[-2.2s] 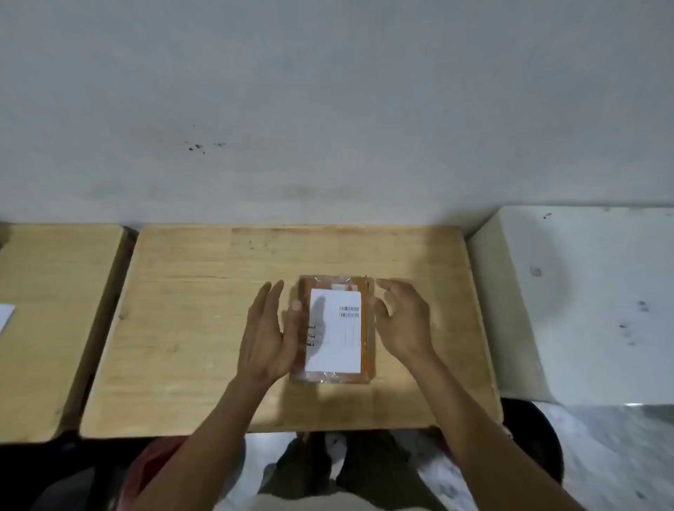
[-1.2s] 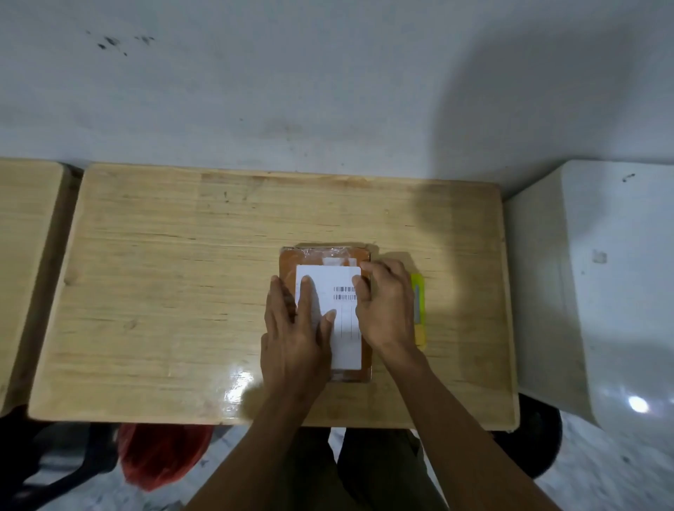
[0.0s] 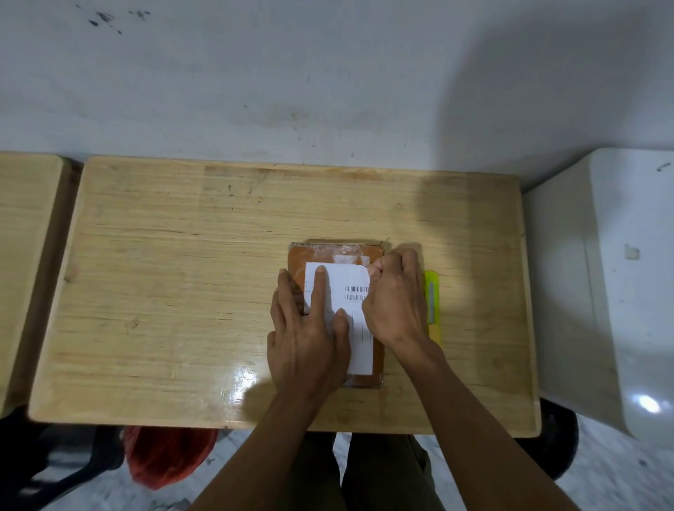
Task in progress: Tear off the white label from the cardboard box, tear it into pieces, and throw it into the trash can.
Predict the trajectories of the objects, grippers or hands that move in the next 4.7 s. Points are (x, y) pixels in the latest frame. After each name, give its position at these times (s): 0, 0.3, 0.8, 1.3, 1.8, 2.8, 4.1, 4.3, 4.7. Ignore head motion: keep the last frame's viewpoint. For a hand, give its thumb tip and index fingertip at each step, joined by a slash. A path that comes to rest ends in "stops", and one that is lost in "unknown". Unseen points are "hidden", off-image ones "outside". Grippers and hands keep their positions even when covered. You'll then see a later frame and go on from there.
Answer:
white barcode label: (340, 314) (340, 314) (340, 314) (342, 314) (340, 314) (341, 320) (344, 324) (354, 311) (354, 324)
left hand: (341, 313)/(319, 272) (341, 313)/(319, 272) (343, 314)/(319, 271) (341, 314)/(319, 273) (340, 313)/(313, 267) (331, 326)/(307, 281) (337, 332)/(298, 285) (336, 332)/(297, 291) (330, 346)/(295, 305)
right hand: (375, 290)/(375, 270) (379, 267)/(377, 268) (374, 273)/(375, 277) (375, 274)/(374, 279) (366, 280)/(370, 279) (360, 298)/(361, 304) (365, 317)/(359, 324) (390, 305)/(387, 314) (394, 311)/(390, 316)

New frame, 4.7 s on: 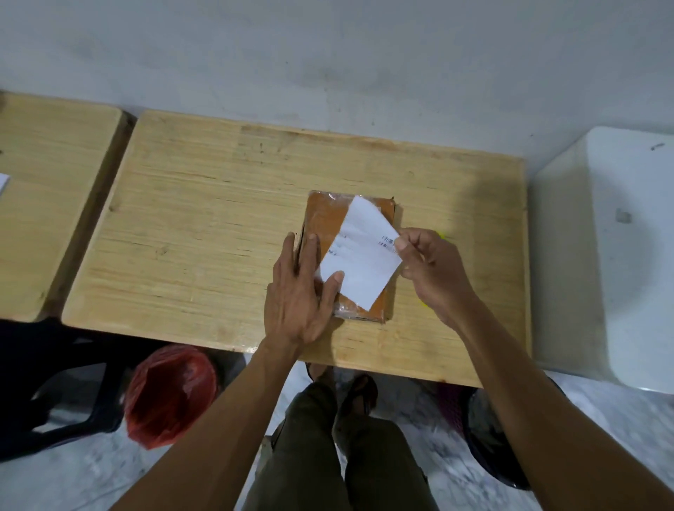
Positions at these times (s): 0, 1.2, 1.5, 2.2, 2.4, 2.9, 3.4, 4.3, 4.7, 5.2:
brown cardboard box: (348, 256) (345, 274) stops
white barcode label: (361, 253) (444, 258) (400, 239) (342, 241) (358, 247) (376, 241) (384, 197) (394, 219) (306, 152) (475, 280)
white label scrap: hidden hidden hidden hidden hidden hidden hidden hidden (515, 213) outside
left hand: (338, 271)/(310, 234) (395, 243)/(385, 198) (349, 228)/(370, 173) (315, 194)/(310, 193) (357, 184)/(357, 198) (370, 171)/(379, 182) (344, 129)/(349, 143) (378, 171)/(379, 183) (296, 104)/(302, 112) (478, 247)/(478, 257)
right hand: (398, 237)/(394, 245) (521, 239)/(530, 234) (461, 220)/(459, 184) (421, 204)/(409, 222) (410, 190)/(395, 192) (421, 180)/(407, 199) (467, 143)/(449, 155) (408, 168)/(400, 187) (583, 173)/(554, 186) outside

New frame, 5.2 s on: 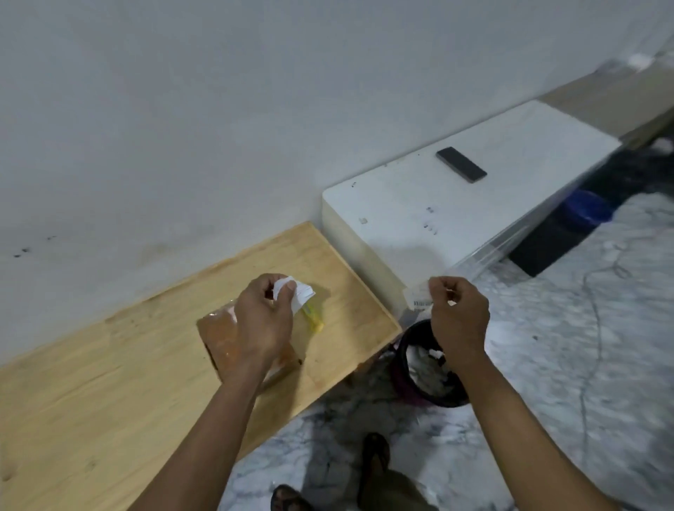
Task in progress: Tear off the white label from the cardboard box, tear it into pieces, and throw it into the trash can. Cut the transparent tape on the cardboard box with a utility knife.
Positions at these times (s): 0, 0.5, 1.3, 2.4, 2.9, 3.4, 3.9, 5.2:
brown cardboard box: (234, 346) (234, 346) (234, 346) (234, 346) (234, 346) (234, 346) (248, 337) (248, 340)
white barcode label: (296, 293) (465, 313) (482, 317) hidden hidden hidden hidden hidden
white label scrap: (419, 297) (532, 350) (492, 332) hidden hidden hidden hidden hidden
yellow-green utility knife: (312, 316) (312, 316) (312, 316) (312, 316) (312, 316) (312, 316) (304, 304) (251, 279)
left hand: (287, 280)/(291, 284) (461, 303)/(456, 308) (486, 315)/(471, 307) (450, 339)/(431, 331) (324, 457)/(305, 445) (254, 364)/(233, 366) (253, 329)/(220, 329) (255, 335)/(222, 336)
right hand: (436, 277)/(434, 281) (547, 341)/(543, 349) (508, 328)/(514, 331) (490, 326)/(484, 320) (379, 391)/(375, 373) (311, 308)/(310, 292) (309, 303)/(310, 295) (260, 284)/(252, 283)

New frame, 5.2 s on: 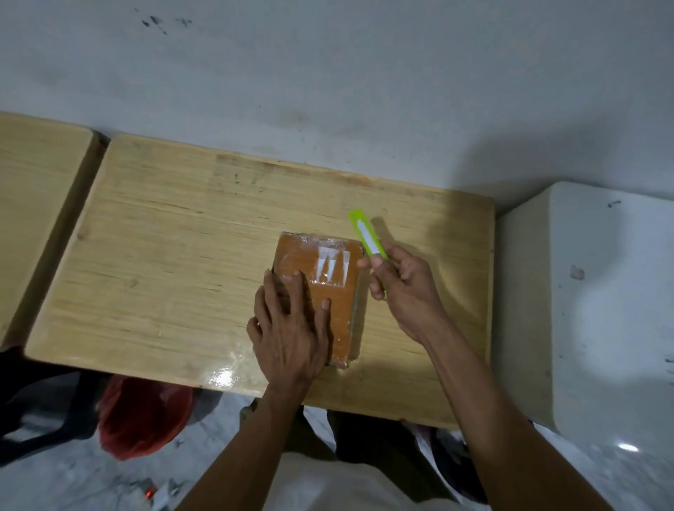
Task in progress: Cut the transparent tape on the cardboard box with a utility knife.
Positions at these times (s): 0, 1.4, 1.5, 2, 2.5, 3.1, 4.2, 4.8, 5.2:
yellow-green utility knife: (370, 240) (320, 232) (321, 232) (340, 237) (358, 243) (367, 243) (406, 258) (360, 339) (371, 326)
left hand: (324, 304)/(294, 274) (323, 302)/(294, 273) (324, 302)/(293, 274) (325, 304)/(298, 274) (324, 305)/(298, 278) (325, 304)/(300, 278) (325, 305)/(297, 275) (330, 255)/(323, 217) (307, 271)/(311, 234)
right hand: (374, 258)/(366, 246) (327, 228)/(312, 216) (329, 229)/(314, 216) (346, 242)/(336, 231) (367, 249)/(355, 235) (376, 248)/(359, 229) (409, 268)/(405, 256) (356, 350)/(363, 343) (353, 337)/(343, 339)

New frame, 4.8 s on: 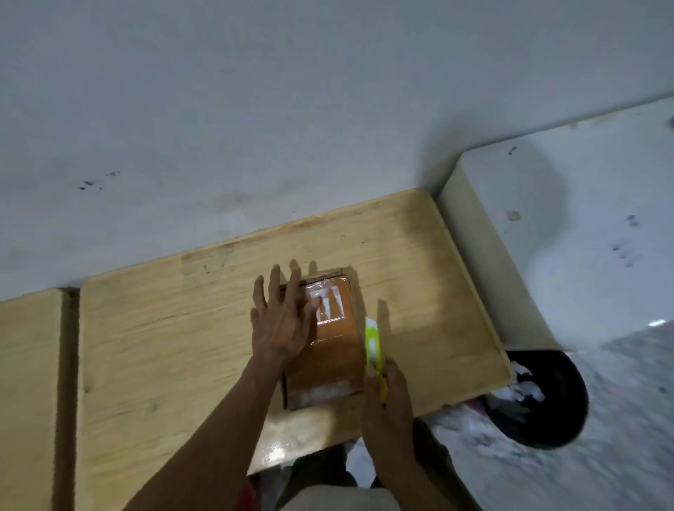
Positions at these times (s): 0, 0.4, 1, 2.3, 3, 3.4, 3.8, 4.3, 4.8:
brown cardboard box: (320, 341) (313, 346) (316, 355) (319, 351) (316, 353) (317, 353) (318, 356) (319, 352) (318, 358)
yellow-green utility knife: (374, 354) (377, 339) (331, 287) (372, 318) (370, 319) (374, 335) (379, 355) (396, 403) (419, 355)
left hand: (314, 296)/(294, 267) (302, 319)/(291, 286) (304, 370)/(259, 347) (324, 340)/(292, 310) (325, 341)/(293, 310) (323, 341)/(291, 310) (321, 341)/(291, 312) (323, 342)/(291, 310) (322, 347)/(293, 312)
right hand: (372, 365)/(377, 356) (365, 355)/(358, 362) (335, 297)/(337, 299) (378, 336)/(376, 309) (375, 345)/(375, 314) (384, 365)/(385, 328) (394, 385)/(392, 350) (407, 437)/(402, 398) (430, 372)/(419, 371)

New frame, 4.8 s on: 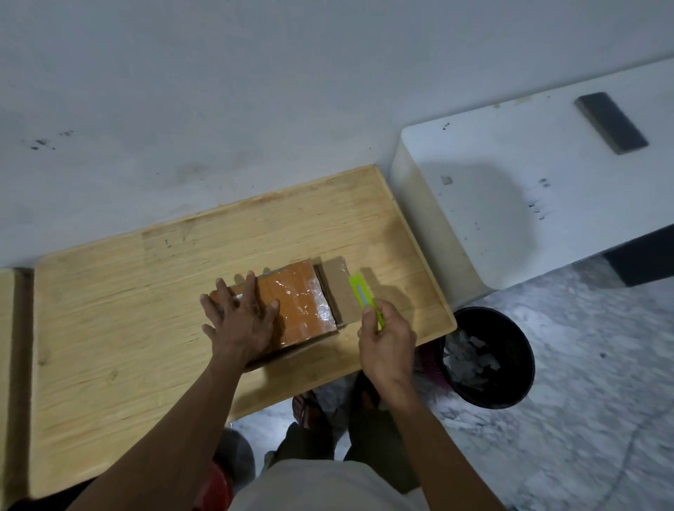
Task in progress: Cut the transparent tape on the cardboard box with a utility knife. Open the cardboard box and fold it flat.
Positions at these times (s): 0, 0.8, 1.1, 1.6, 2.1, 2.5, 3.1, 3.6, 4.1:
brown cardboard box: (276, 313) (278, 311) (280, 307) (279, 307) (271, 314) (263, 290) (267, 276) (269, 288) (270, 295)
yellow-green utility knife: (365, 299) (374, 264) (375, 263) (377, 268) stops
left hand: (278, 300)/(251, 272) (277, 302)/(250, 272) (280, 297)/(250, 272) (270, 308)/(233, 284) (236, 320)/(210, 298) (163, 256)/(196, 255) (245, 237)/(235, 236) (258, 302)/(232, 278) (261, 319)/(231, 297)
right hand: (370, 306)/(363, 308) (379, 271)/(382, 272) (377, 269)/(383, 276) (340, 284)/(341, 278) (322, 296)/(327, 282) (318, 214)/(303, 239) (294, 200)/(289, 218) (290, 290)/(292, 263) (295, 300)/(296, 272)

